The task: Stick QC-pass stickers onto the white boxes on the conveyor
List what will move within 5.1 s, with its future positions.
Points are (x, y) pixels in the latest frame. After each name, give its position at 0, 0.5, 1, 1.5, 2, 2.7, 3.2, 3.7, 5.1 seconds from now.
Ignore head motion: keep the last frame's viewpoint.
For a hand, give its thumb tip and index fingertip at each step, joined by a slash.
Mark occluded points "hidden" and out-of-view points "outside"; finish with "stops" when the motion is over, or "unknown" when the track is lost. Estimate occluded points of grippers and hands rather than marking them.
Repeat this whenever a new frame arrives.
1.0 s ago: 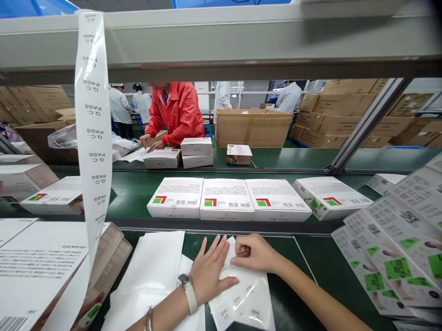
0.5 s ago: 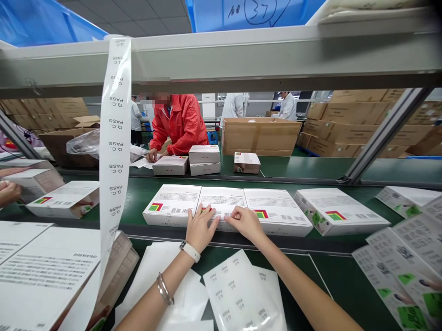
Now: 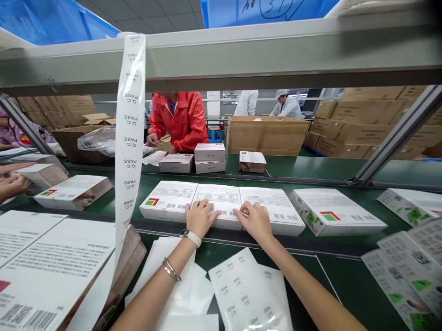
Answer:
glossy QC-pass sticker sheet: (240, 291) (245, 297) (249, 307) (240, 286) (240, 286) (245, 301) (245, 297) (244, 294) (237, 278)
left hand: (218, 213)/(214, 208) (225, 254)/(226, 229) (249, 314)/(243, 260) (229, 217)/(228, 208) (225, 211)/(221, 206) (225, 256)/(224, 229) unknown
right hand: (237, 210)/(243, 214) (254, 262)/(260, 261) (240, 283)/(249, 279) (241, 214)/(248, 219) (234, 219)/(234, 211) (249, 256)/(251, 257) (251, 299)/(258, 294) (263, 223)/(272, 225) (229, 212)/(227, 204)

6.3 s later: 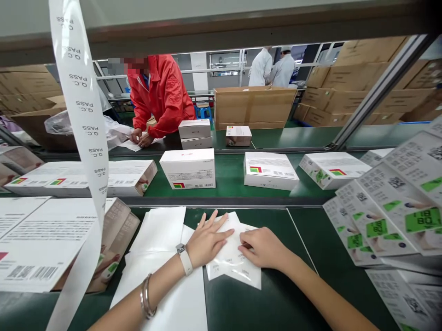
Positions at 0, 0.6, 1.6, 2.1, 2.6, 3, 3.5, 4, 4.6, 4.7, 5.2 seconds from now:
white product box: (271, 171) (271, 171) (271, 171) (227, 166) (217, 168) (212, 173) (125, 162) stops
glossy QC-pass sticker sheet: (227, 248) (225, 249) (224, 224) (224, 224) (224, 224) (225, 244) (225, 246) (227, 245) (222, 229) stops
left hand: (226, 243)/(236, 233) (223, 241)/(238, 233) (237, 173)/(232, 167) (214, 168)/(213, 163) (205, 172)/(189, 149) (198, 182)/(191, 161) (217, 212)/(216, 188) (240, 273)/(245, 237) (245, 182)/(248, 172) (245, 184)/(250, 173) (236, 182)/(247, 176)
right hand: (241, 248)/(247, 250) (235, 253)/(240, 250) (256, 167)/(260, 170) (248, 161)/(247, 168) (239, 179)/(241, 166) (246, 223)/(243, 224) (248, 245)/(256, 247) (246, 258)/(257, 255) (256, 175)/(263, 175) (253, 175)/(261, 175) (256, 170)/(262, 172)

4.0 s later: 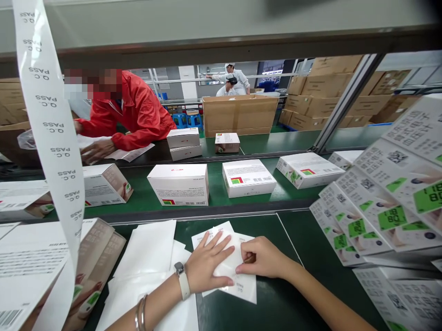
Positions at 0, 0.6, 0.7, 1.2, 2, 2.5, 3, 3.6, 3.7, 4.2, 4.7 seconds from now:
white product box: (249, 177) (249, 177) (249, 177) (249, 177) (215, 168) (108, 177) stops
glossy QC-pass sticker sheet: (220, 257) (215, 240) (215, 240) (215, 240) (215, 240) (221, 258) (220, 260) (222, 253) (221, 246) (215, 236) (215, 236)
left hand: (234, 288)/(237, 247) (235, 190)/(238, 179) (235, 192)/(239, 180) (226, 190)/(237, 183) (201, 178)/(183, 161) (219, 232)/(216, 211) unknown
right hand: (239, 271)/(250, 266) (245, 182)/(252, 182) (242, 182)/(250, 181) (245, 177)/(251, 178) (235, 181)/(236, 170) (236, 229)/(239, 231) (228, 225)/(231, 224) (252, 191)/(258, 192) (258, 178)/(265, 180) (241, 176)/(247, 176) (246, 175)/(251, 177)

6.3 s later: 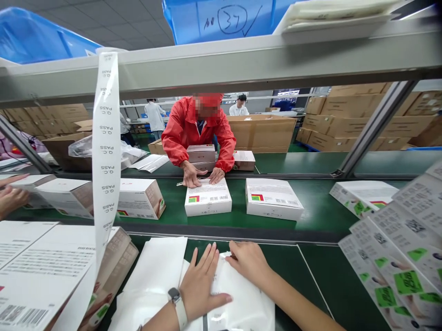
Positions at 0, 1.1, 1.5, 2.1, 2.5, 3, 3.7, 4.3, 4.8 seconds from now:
white product box: (273, 198) (273, 198) (273, 198) (273, 198) (273, 198) (209, 192) (210, 190) (181, 187) (181, 187)
glossy QC-pass sticker sheet: (228, 290) (228, 267) (228, 267) (228, 267) (228, 267) (228, 267) (228, 267) (231, 286) (228, 287)
left hand: (228, 300)/(222, 252) (231, 226)/(231, 206) (237, 214)/(241, 199) (222, 209)/(232, 200) (213, 208)/(223, 201) (198, 212)/(209, 208) (199, 195)/(185, 177) (228, 326)/(227, 260) unknown
right hand: (230, 257)/(233, 256) (260, 205)/(268, 207) (246, 200)/(254, 202) (244, 196)/(249, 195) (226, 211)/(224, 199) (218, 199)/(219, 195) (232, 201)/(233, 189) (242, 276)/(250, 278) (219, 291)/(227, 287)

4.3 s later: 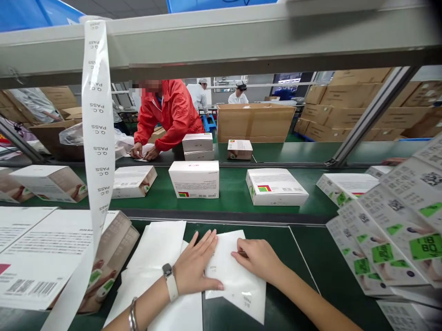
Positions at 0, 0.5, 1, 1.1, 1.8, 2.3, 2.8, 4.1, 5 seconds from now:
white product box: (276, 187) (276, 187) (276, 187) (276, 187) (276, 187) (276, 187) (228, 177) (185, 172) (185, 172)
glossy QC-pass sticker sheet: (226, 264) (224, 265) (225, 262) (224, 253) (224, 253) (224, 253) (224, 253) (227, 270) (228, 249)
right hand: (237, 254)/(243, 256) (215, 267)/(222, 264) (261, 197)/(270, 200) (263, 191)/(272, 193) (249, 186)/(256, 187) (237, 189)/(243, 188) (236, 179)/(238, 182) (216, 251)/(221, 249) (263, 197)/(270, 200)

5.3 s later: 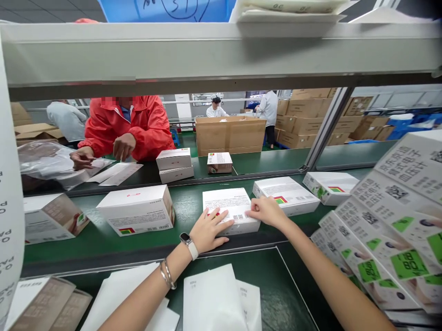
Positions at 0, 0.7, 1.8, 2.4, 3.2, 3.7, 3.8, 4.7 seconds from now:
white product box: (229, 211) (213, 216) (152, 210) stops
white product box: (285, 196) (285, 196) (285, 196) (285, 196) (285, 196) (285, 196) (285, 196) (174, 221)
glossy QC-pass sticker sheet: (211, 300) (211, 300) (216, 319) (215, 311) (213, 300) stops
left hand: (228, 240)/(234, 222) (194, 210)/(196, 209) outside outside (220, 225)/(228, 210) (205, 222)/(222, 216) (201, 230)/(214, 225) (172, 217)/(158, 194)
right hand: (247, 212)/(256, 213) (232, 202)/(233, 210) (204, 278)/(211, 276) (202, 260)/(215, 265) (230, 210)/(237, 211) (230, 211)/(238, 213) (230, 211)/(236, 215) (214, 232)/(215, 216)

